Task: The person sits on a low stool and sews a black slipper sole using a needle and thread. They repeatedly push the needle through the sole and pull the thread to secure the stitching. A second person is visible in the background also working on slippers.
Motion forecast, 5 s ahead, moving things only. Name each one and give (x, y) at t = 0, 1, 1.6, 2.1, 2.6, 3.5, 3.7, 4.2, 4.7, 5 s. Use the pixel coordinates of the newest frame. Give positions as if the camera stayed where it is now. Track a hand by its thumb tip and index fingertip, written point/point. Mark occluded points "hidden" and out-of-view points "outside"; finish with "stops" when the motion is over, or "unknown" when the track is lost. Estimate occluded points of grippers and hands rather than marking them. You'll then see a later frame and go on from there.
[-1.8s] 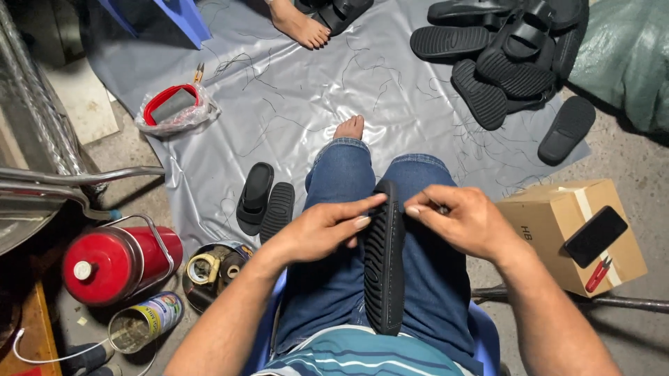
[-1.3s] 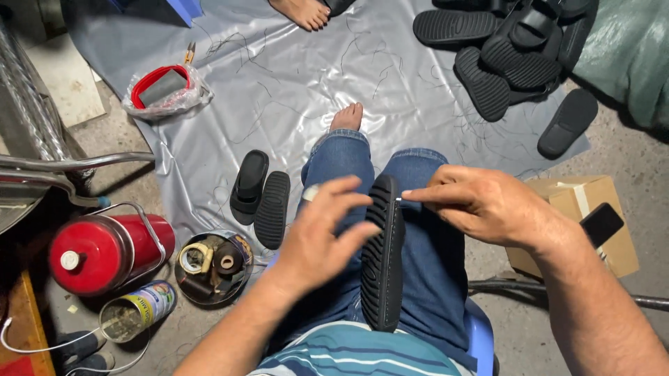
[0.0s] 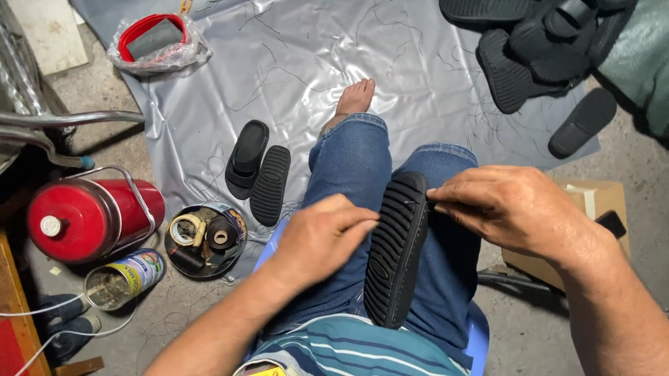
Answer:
black slipper: (396, 251) (399, 264) (404, 263) (409, 264) (415, 266) (415, 266) (414, 268) (412, 263) (408, 263) (402, 264)
sewing needle awl: (426, 200) (472, 188) (487, 209) (488, 218) (500, 171) (457, 213) (432, 219) (430, 210) (427, 208) (419, 216)
black sewing thread: (399, 213) (449, 198) (442, 202) (442, 224) (471, 186) (446, 194) (442, 196) (432, 200) (421, 205) (414, 208)
left hand: (374, 227)/(377, 217) (413, 215)/(431, 188) (435, 207)/(438, 200) (414, 223)/(426, 193) (400, 267)/(423, 260) (300, 173)/(306, 160) (398, 233)/(416, 186) (414, 234)/(431, 187) (420, 247)/(430, 175) (396, 245)/(413, 185)
right hand: (442, 212)/(429, 198) (523, 211)/(473, 185) (456, 210)/(450, 208) (457, 220)/(454, 222) (488, 156)/(483, 164) (492, 238)/(467, 206) (466, 237)/(435, 217) (459, 235)/(430, 209) (460, 235)/(428, 208) (454, 241)/(424, 217)

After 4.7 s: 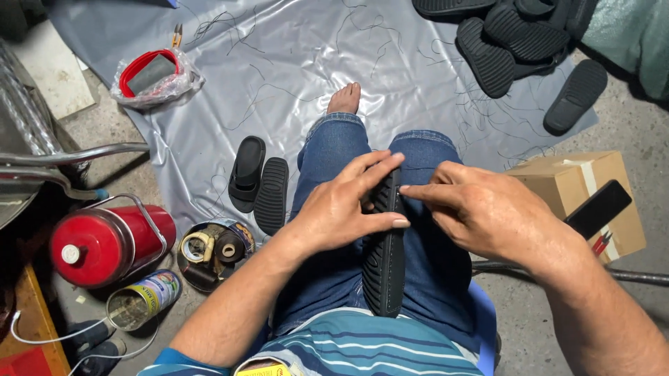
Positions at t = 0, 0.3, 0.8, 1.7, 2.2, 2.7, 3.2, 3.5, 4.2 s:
black slipper: (384, 242) (374, 242) (375, 246) (375, 245) (378, 244) (398, 246) (384, 245) (387, 250) (386, 250)
sewing needle awl: (400, 190) (391, 197) (382, 198) (401, 195) (394, 191) (402, 194) (396, 191) (403, 190) (452, 189)
black sewing thread: (393, 187) (385, 191) hidden hidden hidden hidden hidden hidden (421, 184)
left hand: (397, 227)/(397, 158) (372, 227)/(380, 168) (381, 229)/(386, 168) (389, 227)/(400, 164) (397, 226)/(396, 156) (354, 230)/(359, 223) (375, 203)/(377, 174) (374, 211)/(398, 167) (374, 204)/(401, 178)
right hand: (435, 211)/(402, 190) (427, 217)/(396, 198) (413, 217)/(383, 197) (430, 209)/(404, 197) (410, 201)/(403, 191) (420, 208)/(406, 193) (408, 209)/(400, 195) (410, 209)/(401, 196) (485, 224)/(452, 185)

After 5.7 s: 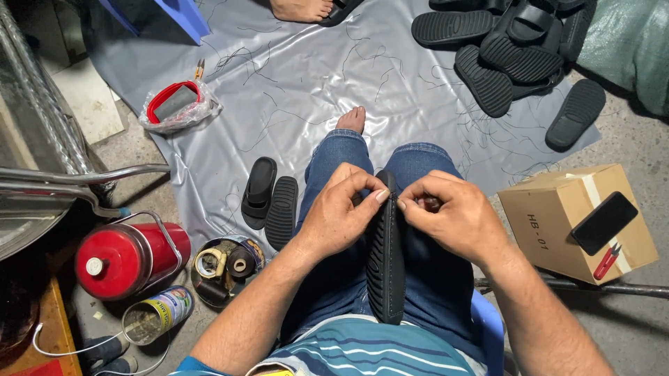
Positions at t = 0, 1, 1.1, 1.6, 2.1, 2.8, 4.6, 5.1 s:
black slipper: (386, 251) (386, 249) (386, 247) (391, 256) (380, 257) (379, 231) stops
sewing needle awl: (426, 202) (456, 180) (452, 176) hidden hidden hidden hidden hidden
red thread snips: (606, 261) (606, 261) (606, 261) (606, 261) (606, 261) (606, 261) hidden (415, 196)
black sewing thread: (394, 197) (408, 194) (403, 193) hidden hidden hidden hidden hidden
left hand: (384, 197)/(384, 192) (377, 223)/(378, 191) (376, 215)/(379, 194) (376, 239)/(371, 188) (378, 273)/(365, 226) (284, 223)/(301, 225) (368, 203)/(369, 198) (374, 204)/(375, 200)
right hand: (402, 207)/(402, 205) (432, 190)/(431, 201) (425, 189)/(425, 202) (415, 214)/(411, 213) (398, 276)/(391, 239) (515, 244)/(514, 243) (594, 222)/(593, 215) (409, 205)/(406, 185)

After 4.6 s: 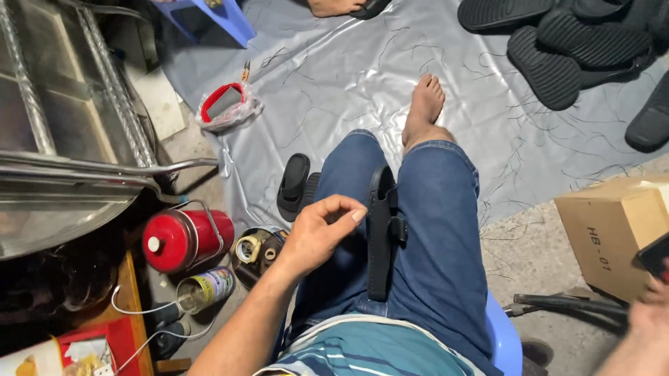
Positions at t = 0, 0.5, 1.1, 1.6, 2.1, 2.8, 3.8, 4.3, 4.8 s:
black slipper: (382, 234) (382, 234) (382, 234) (382, 234) (430, 231) (447, 214) (385, 183) (376, 155) (395, 167)
sewing needle awl: hidden hidden hidden (447, 244) (513, 275) (514, 261) hidden hidden hidden
red thread snips: hidden (401, 210) (389, 212) (427, 229) (487, 255) (494, 246) (401, 293) (369, 291) (418, 246)
left hand: (358, 213)/(362, 208) (362, 215)/(366, 210) (366, 225)/(371, 220) (330, 205)/(317, 170) (423, 238)/(438, 227) (436, 238)/(463, 231) (359, 269)/(366, 249) (334, 295)/(316, 243) (350, 241)/(353, 231)
right hand: (663, 251)/(663, 243) (395, 218)/(393, 198) (384, 217)/(382, 203) (413, 234)/(414, 213) (475, 259)/(477, 236) (486, 257)/(493, 236) (383, 293)/(385, 285) (358, 295)/(353, 278) (386, 254)/(397, 226)

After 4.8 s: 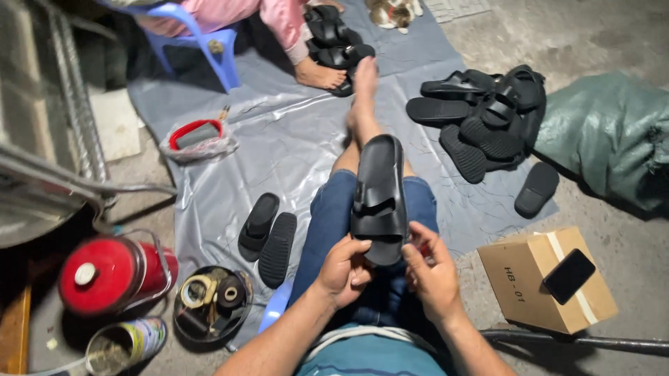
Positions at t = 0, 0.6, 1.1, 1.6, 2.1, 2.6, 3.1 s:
black slipper: (379, 198) (419, 187) (375, 192) (390, 182) (486, 78) stops
sewing needle awl: hidden (465, 220) (440, 219) (462, 194) (534, 137) (595, 275) (589, 264)
red thread snips: (425, 247) (457, 213) (431, 211) (457, 187) (525, 137) (592, 273) (580, 263)
left hand: (370, 243)/(371, 234) (394, 216)/(406, 226) (395, 209)/(405, 220) (396, 215)/(406, 220) (393, 220)/(403, 223) (388, 223)/(396, 228) (392, 223)/(399, 228)
right hand: (408, 247)/(411, 228) (446, 209)/(450, 201) (425, 212)/(430, 191) (445, 184)/(447, 188) (514, 135)/(508, 138) (576, 262)/(585, 280) (566, 257)/(591, 270)

